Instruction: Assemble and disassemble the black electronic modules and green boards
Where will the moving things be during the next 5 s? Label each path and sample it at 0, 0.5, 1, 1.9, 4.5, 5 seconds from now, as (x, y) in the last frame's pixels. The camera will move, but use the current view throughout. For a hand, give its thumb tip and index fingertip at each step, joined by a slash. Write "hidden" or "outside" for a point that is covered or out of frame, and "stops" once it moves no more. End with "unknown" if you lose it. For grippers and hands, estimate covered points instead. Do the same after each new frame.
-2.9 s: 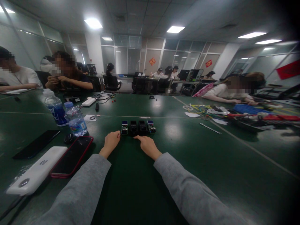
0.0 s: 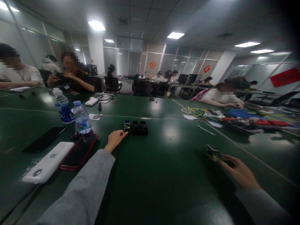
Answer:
black module casing: (144, 128) (144, 128) (144, 128) (160, 135) hidden hidden

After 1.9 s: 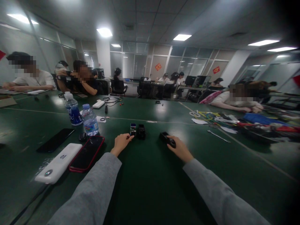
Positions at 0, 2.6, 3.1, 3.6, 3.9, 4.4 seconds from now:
black module casing: (167, 140) hidden hidden (232, 178) (165, 141) (155, 129)

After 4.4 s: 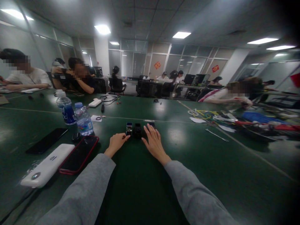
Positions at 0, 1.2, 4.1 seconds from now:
left hand: (129, 136)/(125, 140) (130, 136)/(126, 140) (130, 137)/(129, 132)
right hand: (144, 138)/(144, 127) (140, 142)/(139, 131) (226, 186)/(231, 167)

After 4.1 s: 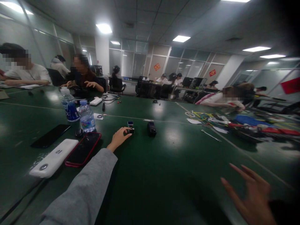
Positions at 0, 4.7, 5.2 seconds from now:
green circuit board with small screen: (130, 128) (134, 134) (133, 134)

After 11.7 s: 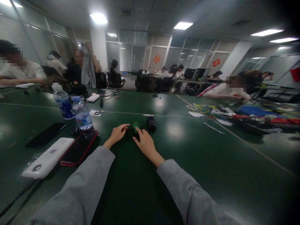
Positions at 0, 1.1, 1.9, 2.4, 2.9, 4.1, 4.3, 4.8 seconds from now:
black module casing: (135, 131) (136, 127) (134, 124) (133, 127) (135, 126) (139, 125) stops
left hand: (125, 129)/(130, 124) (132, 125)/(132, 123) (135, 127)/(133, 125) (129, 125)/(130, 125) (128, 127)/(130, 123) (125, 127)/(127, 121) stops
right hand: (134, 137)/(136, 128) (141, 126)/(141, 127) (134, 130)/(137, 126) (135, 127)/(137, 125) (135, 127)/(140, 123) (139, 129)/(141, 121) (139, 128)/(141, 121) (151, 126)/(154, 120)

